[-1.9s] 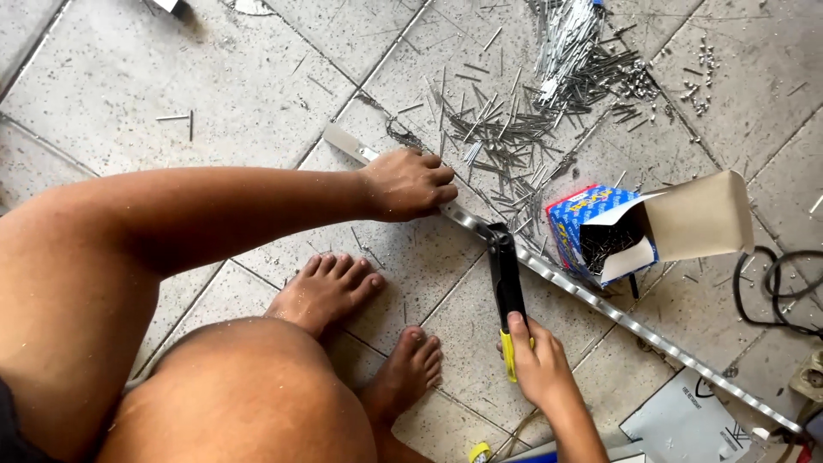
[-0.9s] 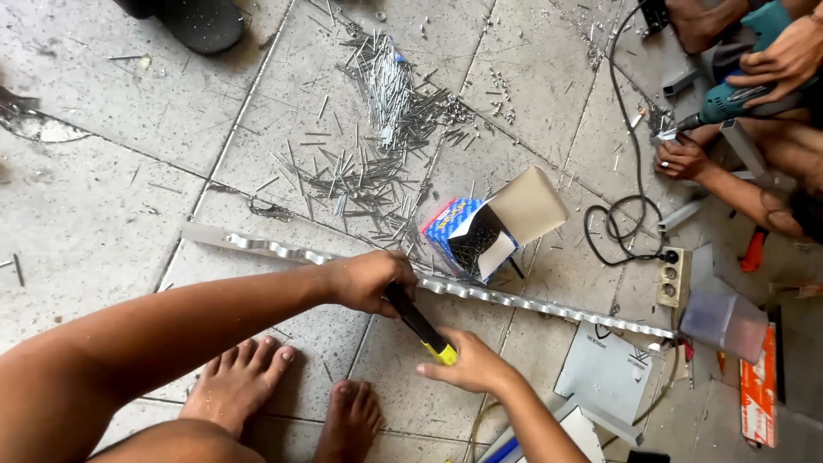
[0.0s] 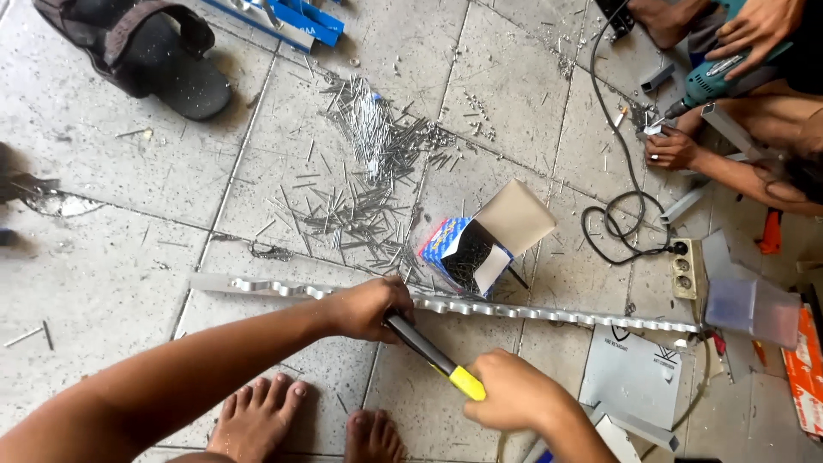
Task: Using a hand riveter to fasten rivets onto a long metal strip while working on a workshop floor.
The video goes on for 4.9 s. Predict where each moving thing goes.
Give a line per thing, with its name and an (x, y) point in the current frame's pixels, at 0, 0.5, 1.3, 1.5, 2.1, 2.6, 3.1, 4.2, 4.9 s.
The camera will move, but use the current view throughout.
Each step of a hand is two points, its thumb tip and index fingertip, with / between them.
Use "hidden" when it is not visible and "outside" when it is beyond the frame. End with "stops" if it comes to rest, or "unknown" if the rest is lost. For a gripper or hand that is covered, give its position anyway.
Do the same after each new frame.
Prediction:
black hand riveter with yellow grips: (424, 347) (412, 346) (413, 343) (407, 339) (467, 364) (357, 318) (330, 411) (336, 412) (363, 410)
left hand: (399, 342)/(405, 328) (396, 351)/(407, 332) (399, 348)/(406, 332) (396, 348)/(405, 331) (428, 335)/(434, 314) (380, 340)/(369, 322) (350, 446)/(356, 413) (358, 443)/(365, 413) (376, 435)/(381, 416)
right hand: (477, 408)/(482, 397) (435, 386)/(447, 372) (429, 377)/(445, 358) (429, 375)/(430, 374) (502, 428)/(498, 417) (438, 335)/(428, 305) (461, 244)/(459, 252) (495, 274)/(493, 267) (429, 382)/(401, 364)

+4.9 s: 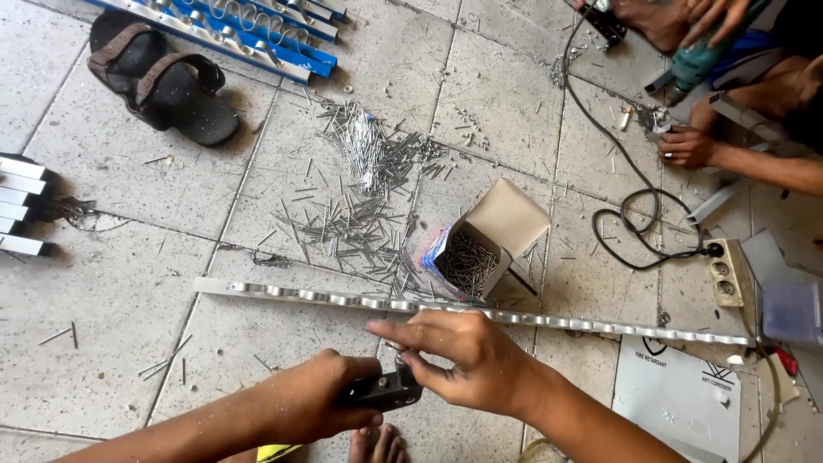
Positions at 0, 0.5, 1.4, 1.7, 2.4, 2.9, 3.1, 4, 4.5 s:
black hand riveter with yellow grips: (354, 396) (356, 398) (349, 383) (346, 373) (418, 317) (431, 280) (405, 281) (374, 352) (380, 339)
small silver blind rivet: (397, 352) (403, 345) (400, 337) (399, 334) (449, 277) (396, 206) (352, 206) hidden hidden
left hand: (366, 420)/(373, 403) (369, 424)/(375, 406) (366, 405)/(368, 390) (366, 393)/(368, 378) (429, 332)/(419, 320) (419, 278)/(419, 276) (388, 269)/(404, 276) (329, 317)/(322, 306) (359, 341)/(367, 324)
right hand: (409, 360)/(372, 335) (410, 355)/(387, 330) (403, 348)/(383, 319) (403, 356)/(386, 311) (400, 355)/(404, 344) (384, 355)/(389, 351) (403, 372)/(372, 326) (388, 368)/(398, 399) (402, 375)/(418, 370)

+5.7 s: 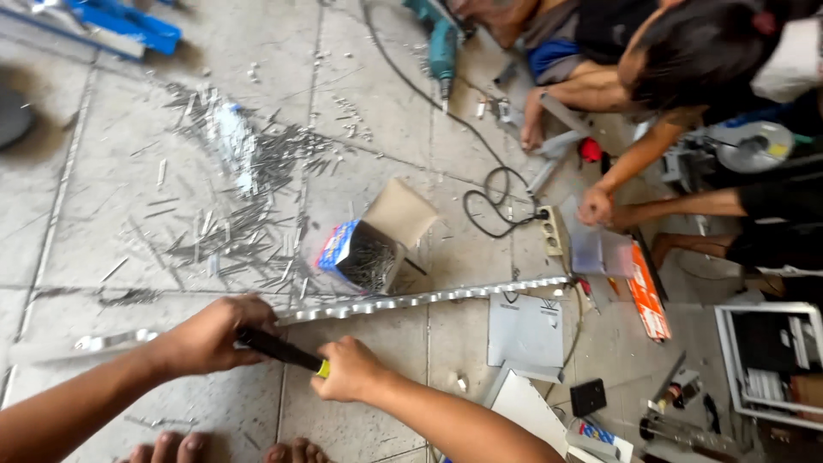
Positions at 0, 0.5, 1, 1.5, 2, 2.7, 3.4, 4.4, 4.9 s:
black hand riveter with yellow grips: (283, 351) (284, 352) (289, 354) (295, 350) (309, 347) (164, 295) (195, 350) (211, 364) (217, 376)
left hand: (264, 362)/(272, 342) (255, 362)/(268, 344) (260, 365)/(272, 346) (271, 360)/(280, 342) (282, 344)/(287, 332) (193, 298)/(186, 287) (198, 369)/(209, 332) (212, 405)/(226, 348) (213, 408)/(242, 348)
right hand: (323, 379)/(330, 373) (310, 406)/(331, 381) (335, 395)/(342, 387) (319, 391)/(336, 358) (339, 382)/(347, 362) (300, 337)/(289, 316) (347, 229)/(346, 235) (351, 228)/(356, 236) (365, 251)/(359, 238)

